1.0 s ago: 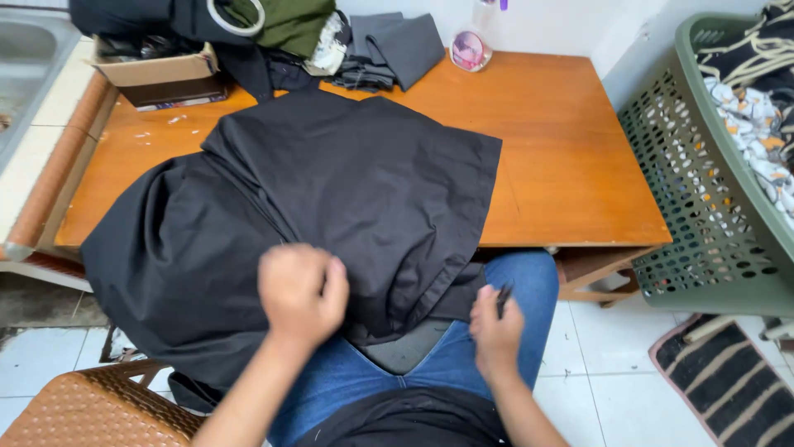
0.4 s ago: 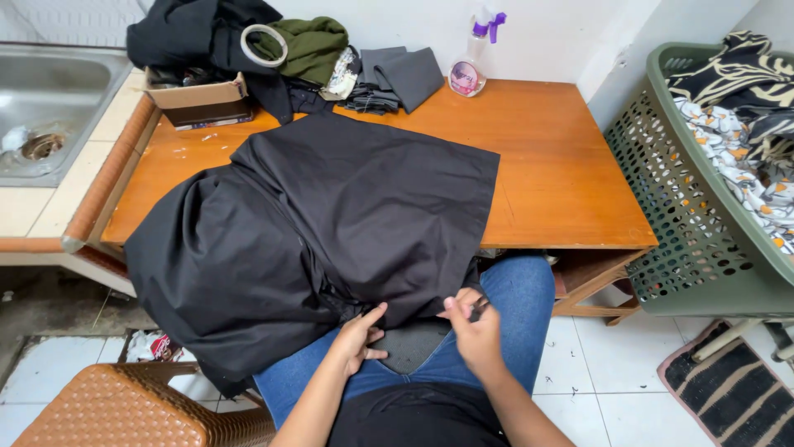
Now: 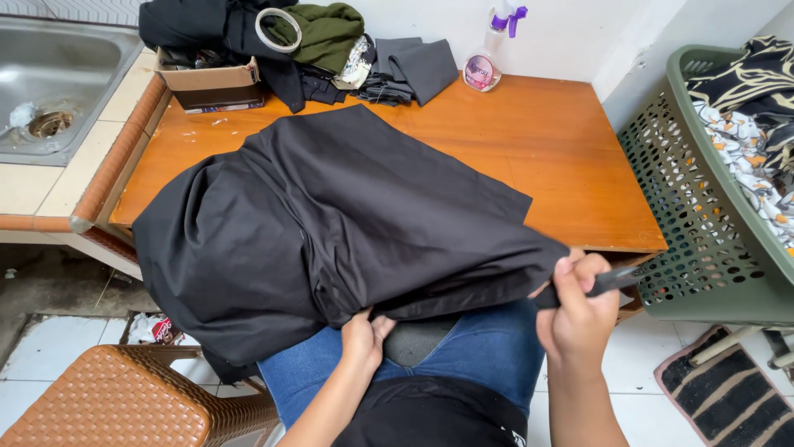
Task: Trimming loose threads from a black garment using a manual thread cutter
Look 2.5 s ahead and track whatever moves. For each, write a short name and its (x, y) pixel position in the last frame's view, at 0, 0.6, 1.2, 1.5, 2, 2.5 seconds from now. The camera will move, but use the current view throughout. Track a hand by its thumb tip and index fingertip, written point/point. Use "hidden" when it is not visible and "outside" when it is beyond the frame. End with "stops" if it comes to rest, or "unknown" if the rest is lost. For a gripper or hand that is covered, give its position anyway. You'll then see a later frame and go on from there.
black garment: (329, 230) (322, 238) (332, 238) (333, 236) (337, 235) (336, 247)
black-handled thread cutter: (608, 282) (559, 310) (598, 304) (596, 301) (574, 299) (546, 299)
left hand: (372, 307)/(368, 304) (295, 339)/(267, 333) (263, 364)/(267, 355) (185, 370)/(191, 320) (196, 287)/(215, 251) (229, 341)/(212, 360)
right hand: (561, 261)/(579, 290) (541, 289)/(554, 310) (582, 280)/(591, 302) (582, 275)/(594, 299) (560, 277)/(572, 296) (520, 287)/(538, 301)

